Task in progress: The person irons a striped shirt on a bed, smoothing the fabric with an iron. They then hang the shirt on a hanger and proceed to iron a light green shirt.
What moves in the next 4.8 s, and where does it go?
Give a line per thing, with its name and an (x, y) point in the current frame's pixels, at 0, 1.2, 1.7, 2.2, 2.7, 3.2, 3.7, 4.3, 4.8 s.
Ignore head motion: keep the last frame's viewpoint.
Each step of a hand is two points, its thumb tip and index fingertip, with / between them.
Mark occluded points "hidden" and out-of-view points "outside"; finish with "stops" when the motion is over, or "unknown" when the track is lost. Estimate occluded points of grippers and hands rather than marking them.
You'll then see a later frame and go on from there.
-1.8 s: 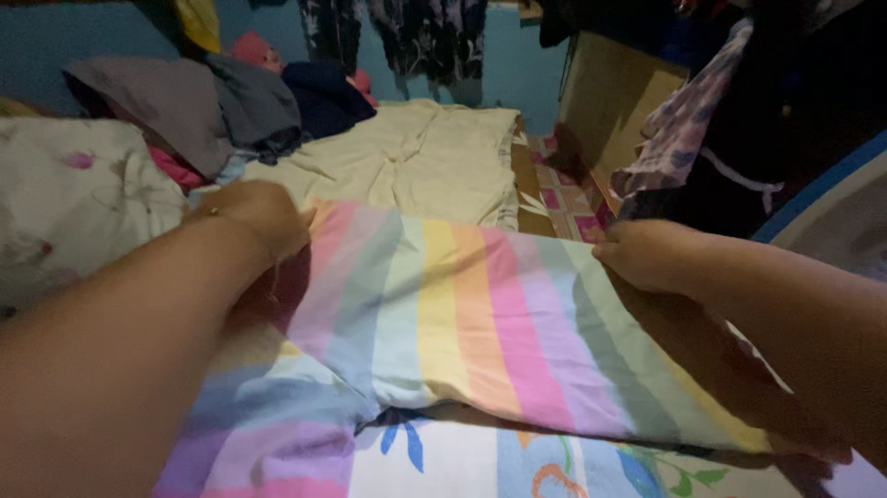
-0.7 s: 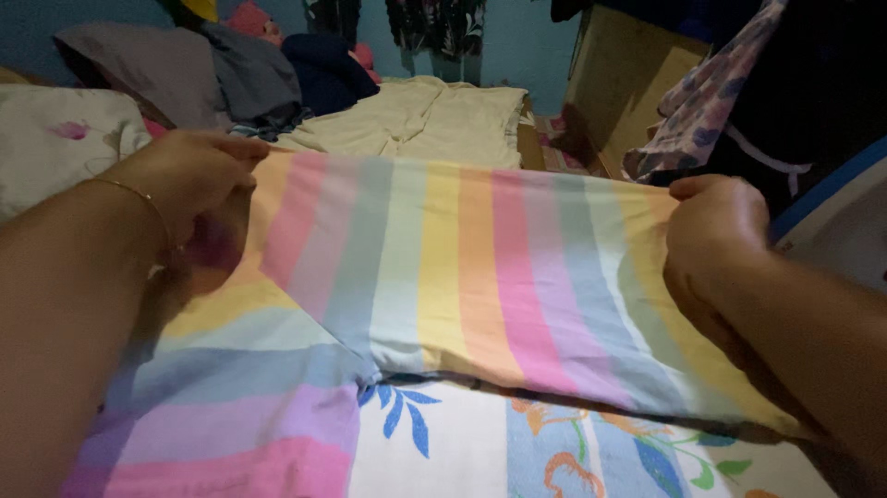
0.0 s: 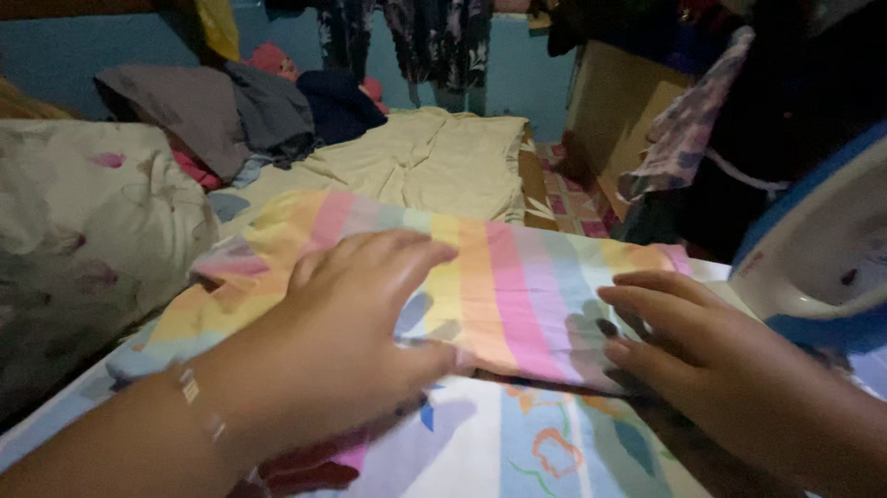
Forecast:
pastel rainbow striped shirt: (443, 290) (412, 260) (415, 276) (432, 298) (443, 305) (434, 283) (436, 294) (419, 301) (432, 301)
blue and white iron: (820, 249) (820, 249) (820, 249) (820, 249) (820, 249) (815, 159) (586, 250) (538, 237) (659, 266)
left hand: (445, 353)/(440, 261) (496, 307)/(473, 280) (524, 346)/(472, 270) (689, 363)/(635, 301) (681, 381)/(651, 316) (581, 278)/(560, 247) (427, 284)/(389, 247) (351, 295)/(341, 267) (371, 281)/(370, 260)
right hand: (623, 349)/(613, 307) (590, 275)/(611, 261) (636, 334)/(635, 288) (878, 355)/outside (815, 388)/(850, 380) (831, 176)/(842, 152) (532, 179)/(543, 183) (480, 178)/(504, 178) (601, 212)/(610, 200)

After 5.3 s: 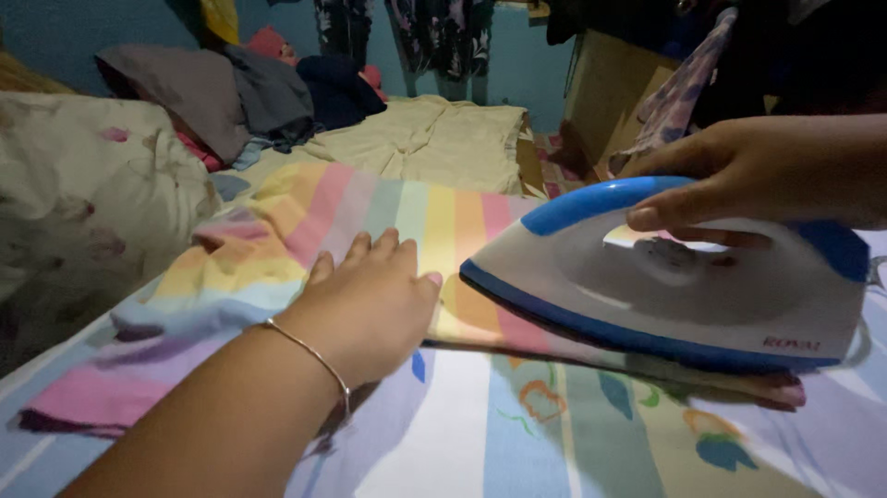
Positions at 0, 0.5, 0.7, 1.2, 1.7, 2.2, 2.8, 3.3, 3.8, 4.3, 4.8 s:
pastel rainbow striped shirt: (423, 263) (406, 267) (394, 270) (373, 269) (408, 276) (388, 276) (443, 272) (438, 262) stops
blue and white iron: (679, 284) (647, 297) (665, 310) (561, 302) (687, 313) (603, 293) (688, 304) (714, 271) (754, 287) (778, 294) (808, 315)
left hand: (428, 289)/(407, 259) (355, 271)/(367, 261) (332, 290)/(340, 278) (335, 267)/(350, 257) (372, 308)/(355, 287) (340, 296)/(337, 288) (416, 249)/(418, 241) (462, 299)/(418, 246) (431, 300)/(414, 254) (427, 292)/(416, 256) (422, 290)/(412, 252)
right hand: (627, 216)/(636, 218) (573, 185)/(605, 208) (590, 188)/(617, 212) (485, 192)/(526, 211) (600, 187)/(629, 220) (543, 189)/(548, 183) (615, 190)/(608, 180) (624, 178)/(628, 176) (639, 185)/(677, 178) (649, 199)/(650, 203) (658, 211)/(646, 201)

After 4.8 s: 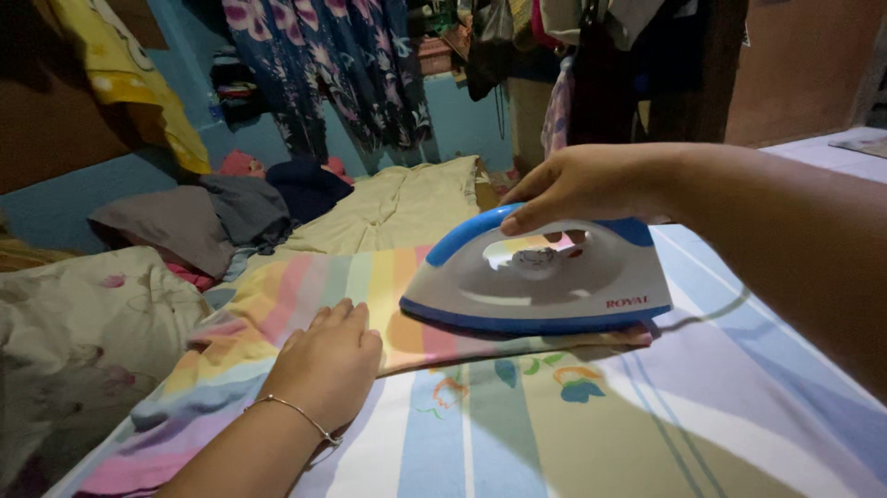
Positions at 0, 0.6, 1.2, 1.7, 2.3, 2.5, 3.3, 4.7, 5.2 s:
pastel rainbow striped shirt: (377, 307) (377, 307) (364, 309) (354, 321) (325, 333) (317, 331) (321, 334) (295, 349) (290, 349)
blue and white iron: (541, 277) (534, 271) (534, 265) (549, 270) (462, 257) (481, 273) (484, 280) (489, 271) (495, 286)
left hand: (366, 335)/(359, 308) (367, 335)/(359, 312) (367, 343)/(358, 320) (324, 318)/(334, 293) (218, 360)/(217, 341) (183, 375)/(186, 368) (181, 379)/(170, 381) (288, 393)/(285, 390) (287, 390)/(284, 387)
right hand: (498, 230)/(504, 222) (487, 230)/(501, 222) (488, 227)/(512, 227) (477, 219)/(501, 220) (400, 227)/(437, 220) (426, 236)/(451, 231) (418, 254)/(452, 234) (429, 248)/(472, 235) (435, 259)/(472, 243)

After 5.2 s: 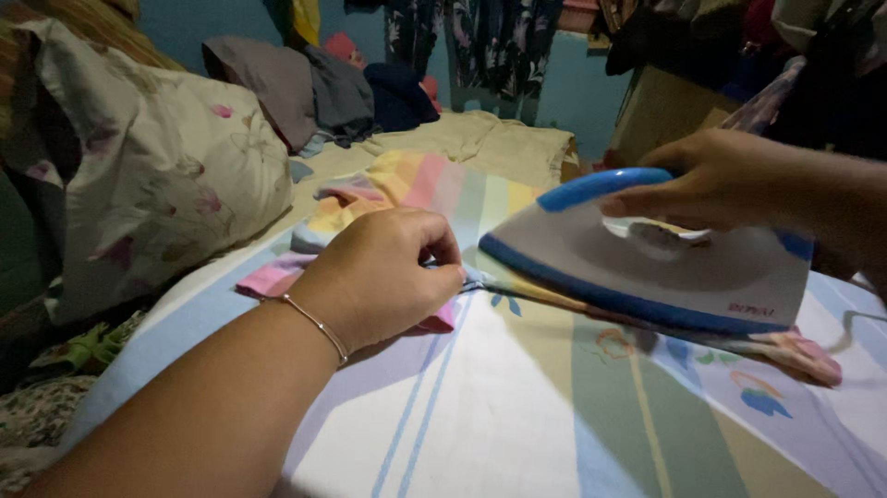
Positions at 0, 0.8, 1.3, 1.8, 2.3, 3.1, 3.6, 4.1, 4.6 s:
pastel rainbow striped shirt: (468, 235) (494, 224) (506, 231) (477, 228) (469, 228) (481, 231) stops
blue and white iron: (658, 260) (667, 255) (691, 245) (642, 237) (658, 252) (668, 252) (686, 263) (676, 249) (684, 255)
left hand: (455, 273)/(445, 269) (479, 241)/(472, 243) (429, 198)/(438, 189) (348, 203)/(318, 196) (345, 225)/(345, 205) (341, 199)/(321, 160) (344, 209)/(345, 193) (342, 216)/(338, 199) (345, 220)/(339, 199)
right hand: (612, 208)/(643, 208) (609, 199)/(656, 211) (640, 193)/(686, 202) (593, 194)/(636, 202) (609, 203)/(653, 211) (621, 181)/(649, 211) (638, 201)/(659, 213) (629, 186)/(664, 203) (639, 193)/(675, 205)

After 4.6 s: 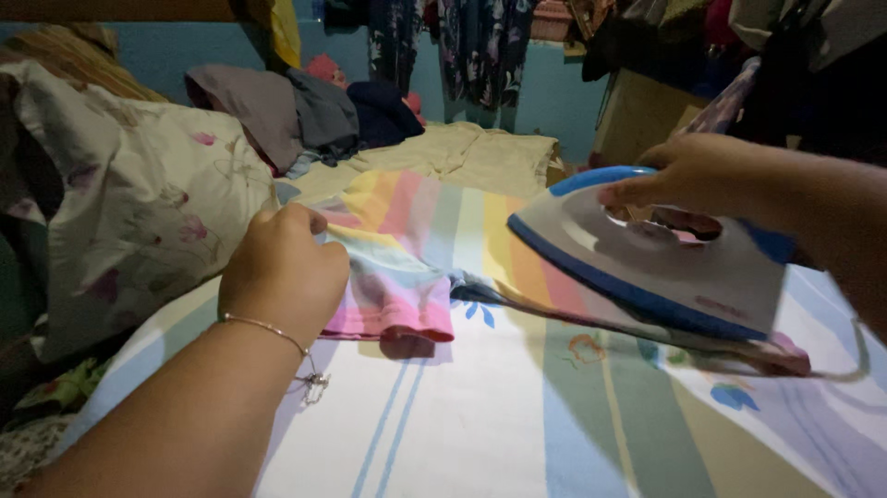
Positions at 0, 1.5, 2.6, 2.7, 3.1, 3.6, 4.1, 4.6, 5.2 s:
blue and white iron: (654, 260) (655, 266) (651, 257) (653, 257) (656, 274) (652, 251) (668, 272) (640, 265) (698, 267)
right hand: (606, 203)/(643, 212) (600, 214)/(631, 215) (593, 209)/(626, 210) (597, 205)/(634, 212) (604, 227)/(633, 230) (594, 193)/(630, 212) (606, 220)/(643, 229) (582, 218)/(612, 223) (637, 214)/(662, 219)

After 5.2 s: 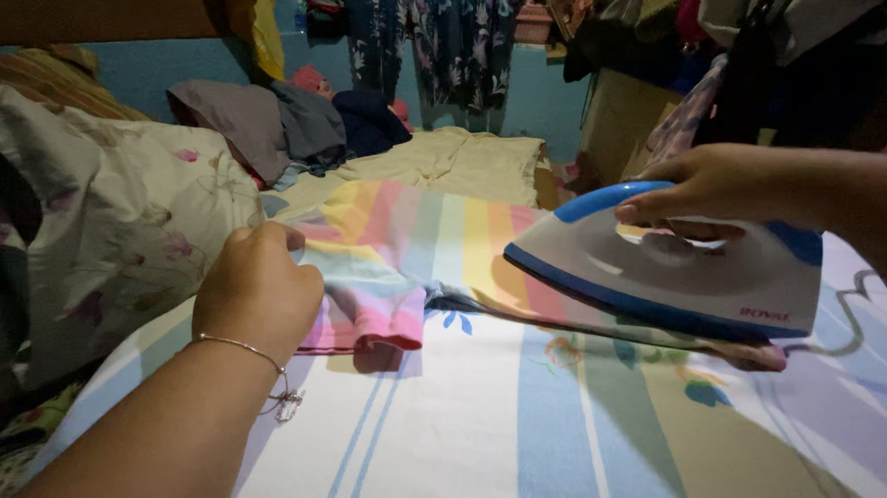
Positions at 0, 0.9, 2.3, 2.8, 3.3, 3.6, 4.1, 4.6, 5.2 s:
blue and white iron: (672, 266) (611, 258) (677, 265) (597, 264) (694, 265) (613, 270) (658, 266) (650, 270) (649, 263)
right hand: (611, 216)/(637, 220) (551, 212)/(584, 222) (613, 194)/(635, 212) (536, 199)/(566, 210) (631, 193)/(653, 213) (552, 205)/(582, 219) (594, 197)/(620, 219) (585, 201)/(614, 218) (581, 197)/(616, 218)

